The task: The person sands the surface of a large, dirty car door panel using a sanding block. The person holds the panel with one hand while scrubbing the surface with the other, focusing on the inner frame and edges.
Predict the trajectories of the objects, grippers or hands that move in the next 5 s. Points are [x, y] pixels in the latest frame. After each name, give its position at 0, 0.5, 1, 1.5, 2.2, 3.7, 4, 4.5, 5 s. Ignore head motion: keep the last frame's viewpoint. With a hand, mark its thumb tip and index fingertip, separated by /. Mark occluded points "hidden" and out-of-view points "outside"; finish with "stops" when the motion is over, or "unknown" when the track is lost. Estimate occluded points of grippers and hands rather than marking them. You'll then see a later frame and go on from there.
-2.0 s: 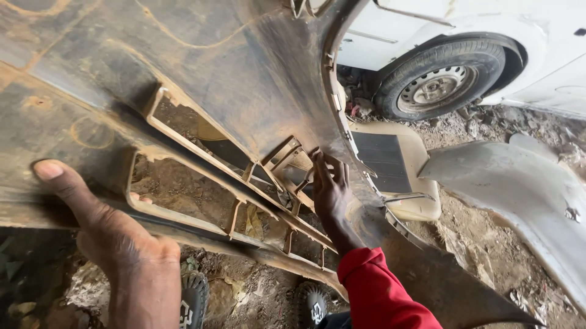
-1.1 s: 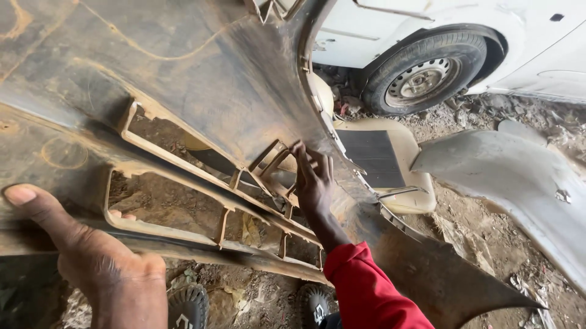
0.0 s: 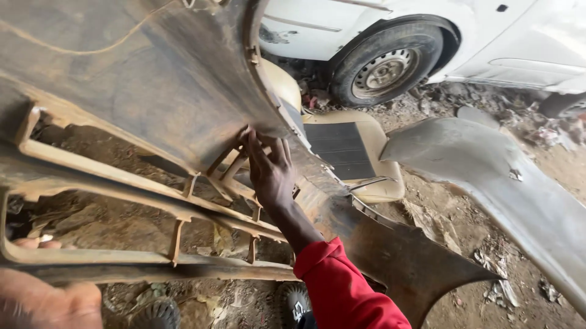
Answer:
large dirty car bumper panel: [213, 133] [206, 133] [203, 138] [209, 141] [201, 145] stops
small reddish sanding block: [244, 133] [247, 137] [259, 150] [247, 142] [255, 151] [243, 132] [251, 139] [249, 133] [251, 133]
left hand: [24, 270]/[23, 250] outside outside outside outside outside outside outside outside
right hand: [250, 147]/[250, 133] [248, 152]/[249, 140] [257, 157]/[261, 148] [247, 141]/[249, 138] [232, 137]/[238, 132] [232, 130]/[235, 125] [247, 141]/[250, 136] [233, 131]/[239, 127] [251, 139]/[258, 135]

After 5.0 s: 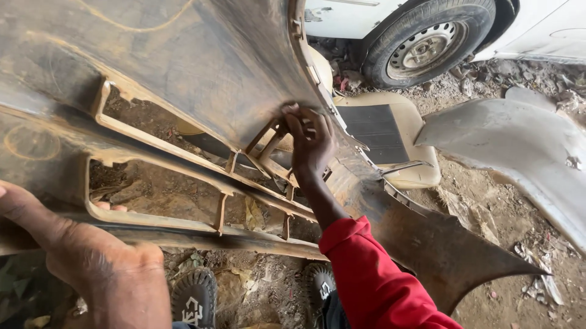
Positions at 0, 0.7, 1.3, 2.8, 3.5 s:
large dirty car bumper panel: [249, 117] [226, 115] [221, 116] [221, 118] [219, 123]
small reddish sanding block: [290, 109] [316, 106] [313, 102] [303, 72] [278, 7]
left hand: outside/[3, 178] outside outside outside/[52, 205] outside/[44, 218]
right hand: [289, 115]/[296, 112] [302, 114]/[310, 112] [303, 106]/[312, 108] [299, 80]/[308, 96] [282, 31]/[282, 52]

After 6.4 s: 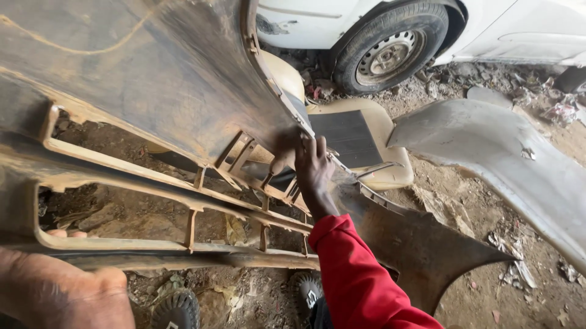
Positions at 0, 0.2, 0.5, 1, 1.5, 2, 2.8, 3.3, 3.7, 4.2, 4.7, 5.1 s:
large dirty car bumper panel: hidden [217, 129] [215, 129] [221, 130] [221, 131] [208, 132] [226, 132] stops
small reddish sanding block: [303, 136] [303, 144] [278, 136] [270, 135] [278, 143] [279, 139] [270, 136] [267, 136] [276, 143] [290, 156] [282, 147] [285, 148]
right hand: [301, 144]/[300, 148] [296, 150]/[301, 151] [277, 141]/[282, 137] [270, 140]/[276, 135] [260, 181]/[267, 143] [263, 181]/[270, 139] [263, 188]/[267, 139] [266, 185]/[267, 140] [268, 185]/[273, 144] [274, 186]/[281, 149] [266, 185]/[280, 141] [272, 183]/[277, 142]

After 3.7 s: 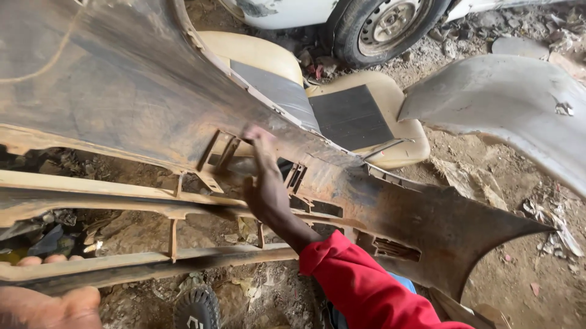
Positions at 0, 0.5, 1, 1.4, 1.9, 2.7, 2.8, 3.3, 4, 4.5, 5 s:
large dirty car bumper panel: [199, 131] [188, 133] [187, 131] [190, 132] [187, 131] [176, 132] [174, 133] [175, 132] [188, 130] [191, 130] [198, 131]
small reddish sanding block: [256, 134] [274, 146] [263, 138] [265, 139] [269, 143] [212, 122] [211, 121] [210, 120] [228, 119] [249, 133] [252, 135]
left hand: [86, 276]/[32, 258] outside outside outside outside outside outside outside outside outside outside/[12, 263]
right hand: [254, 179]/[253, 136] [260, 179]/[264, 140] [252, 179]/[260, 131] [257, 176]/[256, 133] [255, 181]/[262, 141] [211, 168]/[213, 131] [209, 167]/[211, 129] [198, 177]/[197, 128] [211, 165]/[216, 121] [216, 164]/[228, 123] [226, 162]/[240, 128]

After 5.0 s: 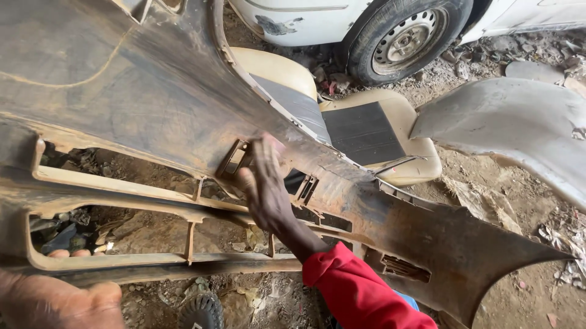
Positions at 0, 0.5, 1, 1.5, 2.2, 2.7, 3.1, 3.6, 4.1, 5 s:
small reddish sanding block: [269, 143] [273, 140] [285, 149] [286, 147] [289, 152] [289, 153] [293, 156] [284, 149] [302, 156] [291, 158]
left hand: [10, 264]/[38, 255] [106, 273]/[65, 257] [107, 273]/[63, 255] [104, 272]/[65, 255] [106, 276]/[54, 248] [100, 276]/[62, 250] [105, 277]/[87, 256] [97, 270]/[51, 251] [107, 278]/[68, 254] [103, 286]/[67, 263]
right hand: [244, 169]/[258, 137] [252, 175]/[263, 140] [265, 173]/[271, 143] [275, 180]/[280, 146] [281, 178]/[279, 155] [282, 182]/[287, 148] [284, 181]/[289, 148] [278, 183]/[282, 147] [284, 182]/[293, 150] [288, 167]/[289, 157]

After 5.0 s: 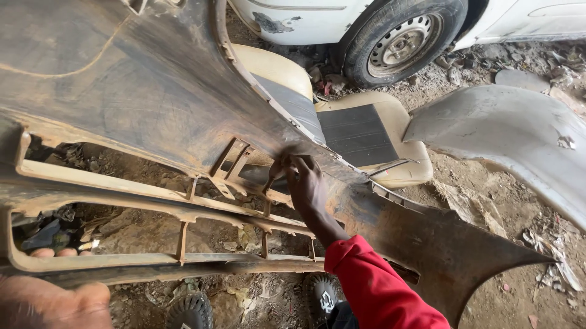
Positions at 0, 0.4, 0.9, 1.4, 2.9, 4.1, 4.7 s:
small reddish sanding block: [287, 160] [277, 155] [273, 154] [254, 144] [273, 148] [264, 144] [267, 146]
left hand: [92, 286]/[54, 262] [92, 293]/[51, 265] [100, 297]/[58, 263] [67, 286]/[49, 259] [98, 274]/[56, 258] outside/[24, 257] [88, 280]/[35, 249]
right hand: [285, 168]/[286, 159] [278, 166]/[279, 157] [273, 164]/[270, 155] [261, 158]/[257, 143] [275, 162]/[276, 145] [263, 156]/[262, 140] [267, 159]/[265, 148]

